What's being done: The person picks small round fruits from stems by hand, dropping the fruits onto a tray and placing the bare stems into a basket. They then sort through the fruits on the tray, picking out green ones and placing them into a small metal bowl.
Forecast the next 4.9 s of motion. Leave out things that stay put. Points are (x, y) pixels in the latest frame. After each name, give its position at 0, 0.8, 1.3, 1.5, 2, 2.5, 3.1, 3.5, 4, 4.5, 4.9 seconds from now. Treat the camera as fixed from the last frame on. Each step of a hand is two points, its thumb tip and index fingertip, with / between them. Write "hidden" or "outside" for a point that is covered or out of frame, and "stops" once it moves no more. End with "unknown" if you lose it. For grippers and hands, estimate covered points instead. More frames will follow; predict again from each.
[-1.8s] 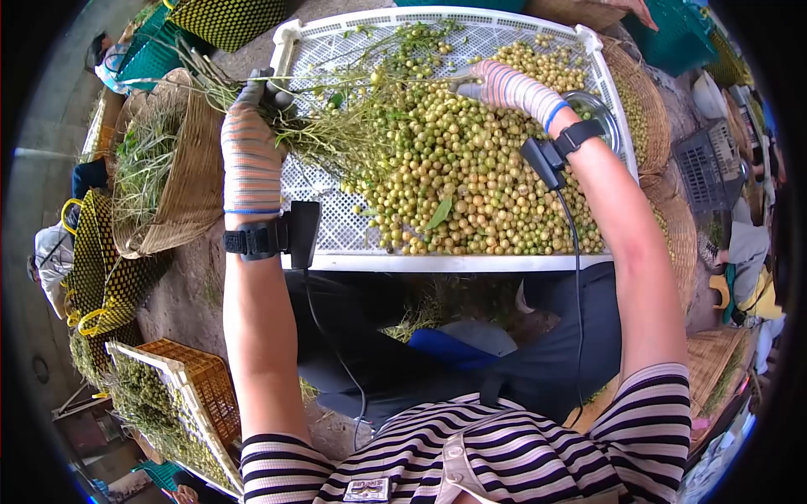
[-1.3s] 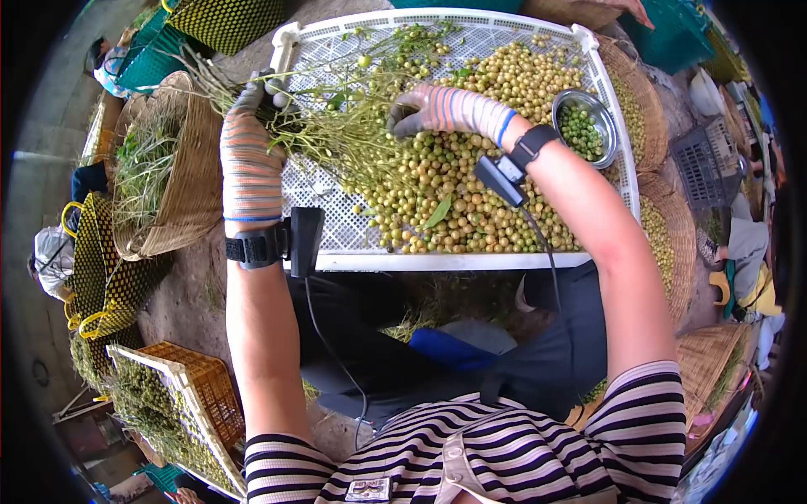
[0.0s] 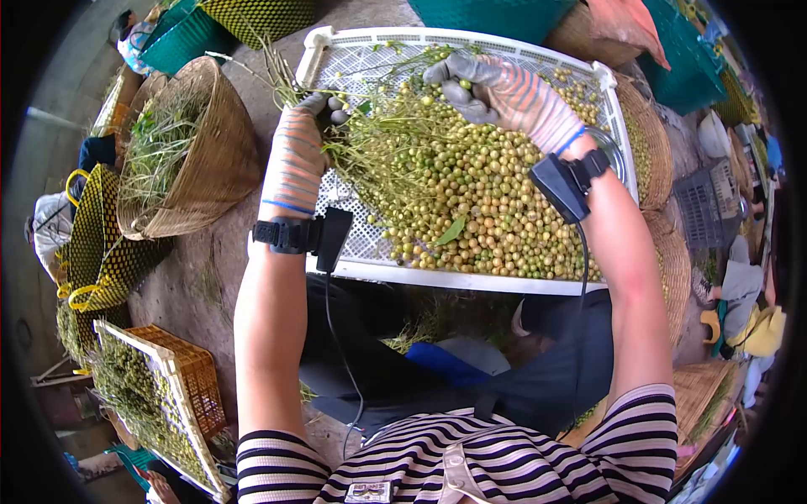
large bundle of stripped green stems: (347, 132) (212, 218) (277, 362) (279, 343) (256, 380) hidden hidden hidden hidden hidden hidden
sprig with dark green fruits: hidden hidden hidden hidden (399, 95) (453, 160) (449, 177) (461, 177) (459, 164) (462, 174) (450, 172)
left hand: (321, 95)/(330, 98) (158, 112)/(182, 92) (281, 336)/(277, 337) (309, 340)/(303, 337) (221, 297)/(212, 272) (462, 172)/(458, 168) (457, 172)/(455, 171) (463, 161)/(461, 163) (459, 154)/(458, 154) (461, 160)/(460, 158) (454, 153)/(454, 152)
right hand: (456, 64)/(430, 80) (557, 102)/(535, 110) (512, 132)/(506, 125) (382, 128)/(403, 121) (408, 95)/(402, 87) (467, 156)/(455, 143) (462, 195)/(455, 193) (477, 191)/(470, 190) (501, 173)/(489, 179) (499, 176)/(489, 193) (489, 192)/(461, 203)

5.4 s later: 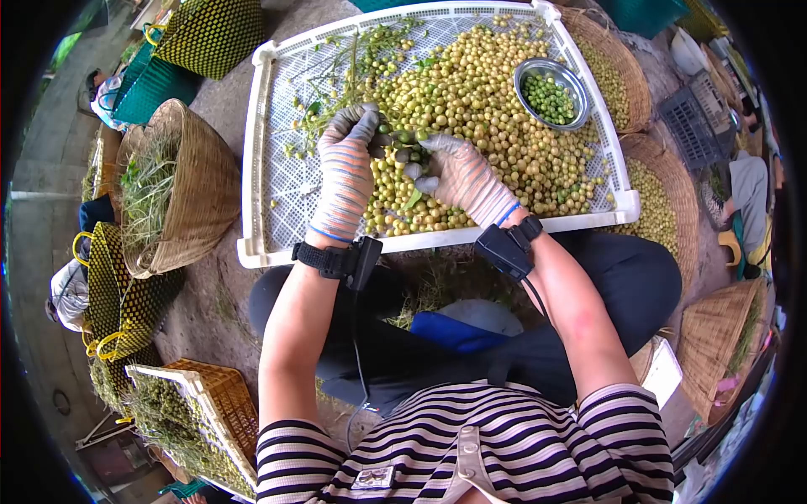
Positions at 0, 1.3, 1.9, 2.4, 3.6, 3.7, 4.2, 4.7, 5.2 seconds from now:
sprig with dark green fruits: (382, 130) (401, 139) (401, 133) (397, 138) hidden hidden hidden hidden hidden
left hand: (372, 114)/(374, 109) (399, 129)/(402, 125) (388, 122)/(391, 119) (389, 129)/(393, 128) (254, 353)/(239, 327) (248, 359)/(231, 334) (461, 118)/(463, 83) (568, 90)/(570, 85) (538, 108)/(537, 81)
right hand: (425, 132)/(407, 140) (418, 138)/(408, 144) (431, 123)/(428, 122) (423, 141)/(414, 141) (549, 92)/(548, 80) (562, 94)/(560, 85) (566, 100)/(566, 101) (569, 89)/(565, 94) (566, 94)/(555, 87)

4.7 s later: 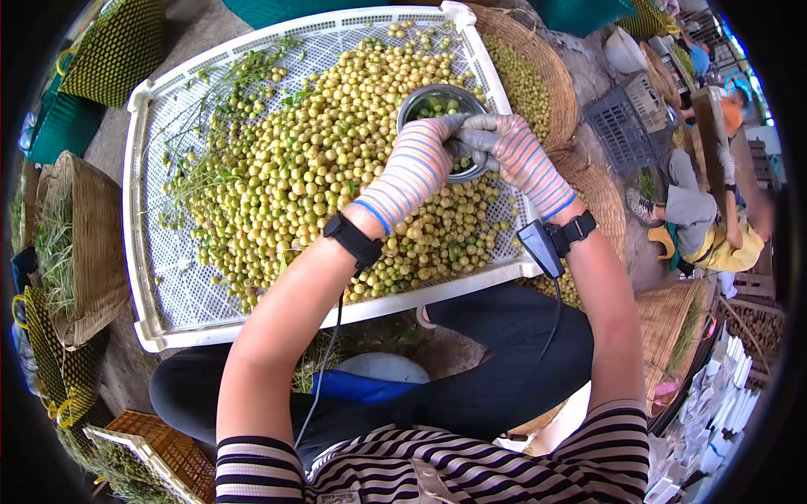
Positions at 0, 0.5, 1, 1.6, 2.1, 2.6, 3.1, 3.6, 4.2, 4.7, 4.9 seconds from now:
small bunch of thin green stems: hidden hidden hidden hidden (174, 204) (119, 193) (112, 222) (136, 226) (184, 164) (156, 188) (144, 205)
left hand: (464, 136)/(467, 127) (421, 159)/(424, 122) (437, 152)/(429, 107) (447, 148)/(449, 120) (170, 193)/(185, 212) (110, 192)/(125, 195) (94, 218)/(109, 216) (119, 210)/(134, 216) (203, 170)/(198, 167) (170, 199)/(161, 199) (156, 211)/(151, 208)
right hand: (465, 135)/(461, 138) (463, 134)/(449, 126) (451, 124)/(452, 118) (473, 171)/(469, 170) (232, 253)/(231, 244) (159, 229)/(154, 186) (215, 238)/(229, 238) (258, 209)/(243, 186) (391, 105)/(393, 79) (156, 203)/(168, 182) (207, 168)/(219, 147)

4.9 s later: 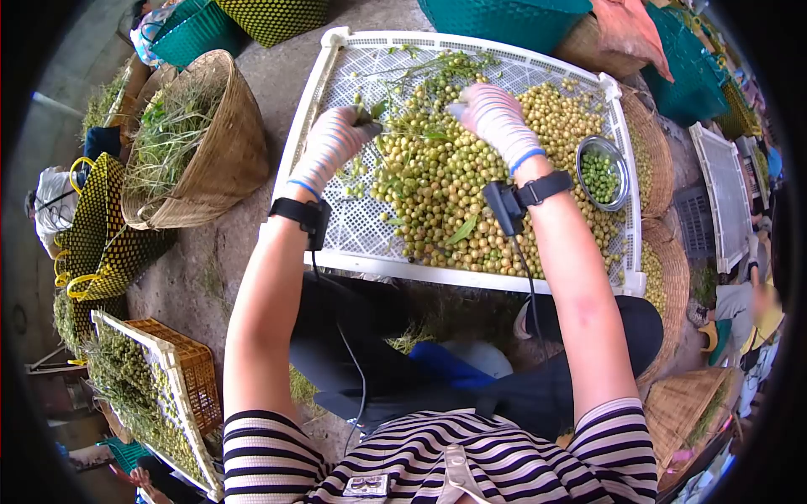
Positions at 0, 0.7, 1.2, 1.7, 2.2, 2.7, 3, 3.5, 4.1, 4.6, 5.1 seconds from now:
small bunch of thin green stems: (366, 116) (354, 114) (387, 108) (384, 104) (404, 95) (395, 104) (373, 88) (373, 90) (332, 98) (292, 112) (385, 79)
left hand: (379, 127)/(368, 123) (366, 91)/(352, 91) (397, 108)/(392, 104) (393, 94)/(395, 107) (410, 88)/(413, 92) (393, 86)/(392, 83) (369, 66)/(371, 68) (367, 68)/(372, 72) (325, 77)/(328, 83) (284, 97)/(288, 101) (403, 84)/(394, 68)
right hand: (452, 117)/(461, 108) (397, 103)/(390, 112) (396, 143)/(402, 148) (420, 145)/(433, 145) (404, 140)/(402, 129) (416, 151)/(431, 146) (445, 164)/(456, 150) (407, 154)/(410, 154) (428, 136)/(442, 136) (408, 133)/(410, 115) (420, 102)/(420, 91)

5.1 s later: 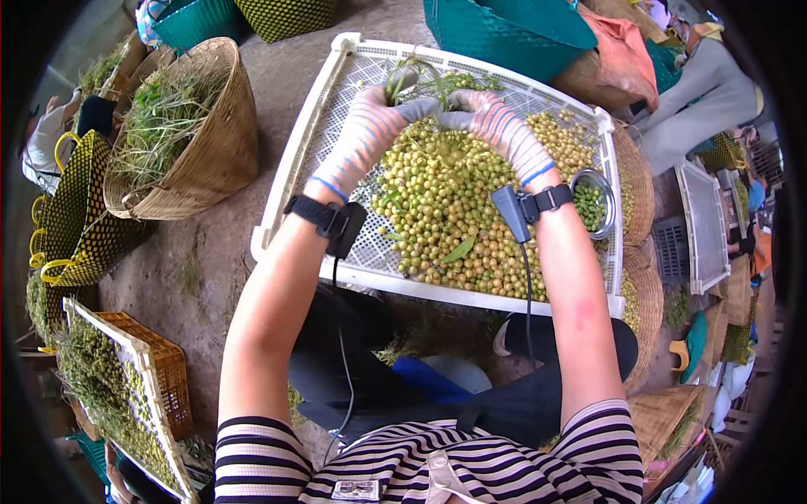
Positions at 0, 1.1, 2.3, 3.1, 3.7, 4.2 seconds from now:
small bunch of thin green stems: (410, 94) (440, 127) (420, 125) (432, 121) (431, 118) (425, 115)
left hand: (431, 104)/(421, 85) (463, 133)/(454, 131) (440, 123)/(444, 134) (460, 125)/(460, 137) (447, 116)/(450, 130) (449, 116)/(455, 129)
right hand: (440, 123)/(438, 110) (433, 172)/(435, 165) (484, 168)/(479, 143) (487, 172)/(464, 175) (576, 182)/(580, 166) (507, 166)/(503, 163)

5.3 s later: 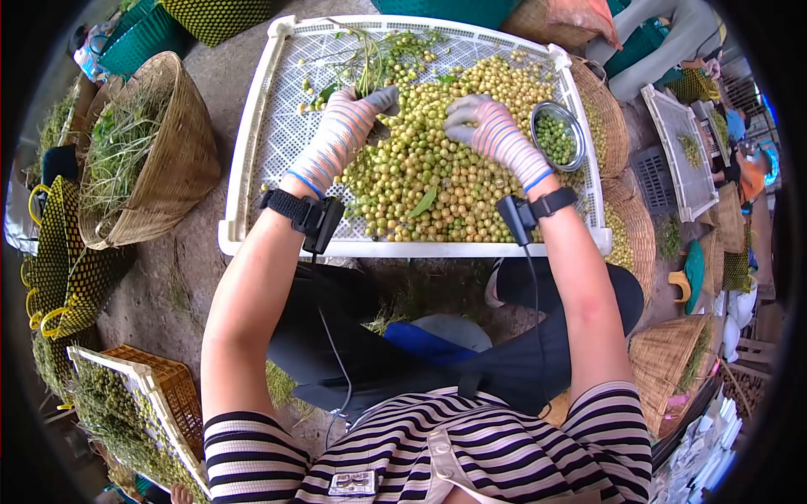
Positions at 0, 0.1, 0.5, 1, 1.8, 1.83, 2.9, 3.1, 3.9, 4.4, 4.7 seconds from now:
small bunch of thin green stems: (369, 82) (374, 83) (411, 107) (400, 98) (376, 94) (375, 94) hidden hidden hidden hidden hidden
branched sprig with yellow-green fruits: hidden hidden hidden hidden hidden hidden (395, 90) (404, 106) (406, 113) (403, 109) (395, 105)
left hand: (399, 91)/(392, 101) (402, 95)/(398, 100) (447, 132)/(439, 131) (435, 109)/(439, 109) (408, 115)/(408, 109) (408, 115)/(407, 111) (244, 168)/(249, 126) (378, 117)/(384, 92) (385, 88)/(391, 96) (403, 92)/(404, 97) (390, 84)/(390, 86)
right hand: (453, 133)/(450, 125) (460, 112)/(459, 106) (448, 91)/(440, 86) (439, 124)/(430, 119) (404, 133)/(407, 132) (397, 137)/(400, 136) (409, 75)/(435, 91) (420, 88)/(444, 112) (457, 136)/(421, 109) (433, 132)/(426, 131) (449, 121)/(437, 122)

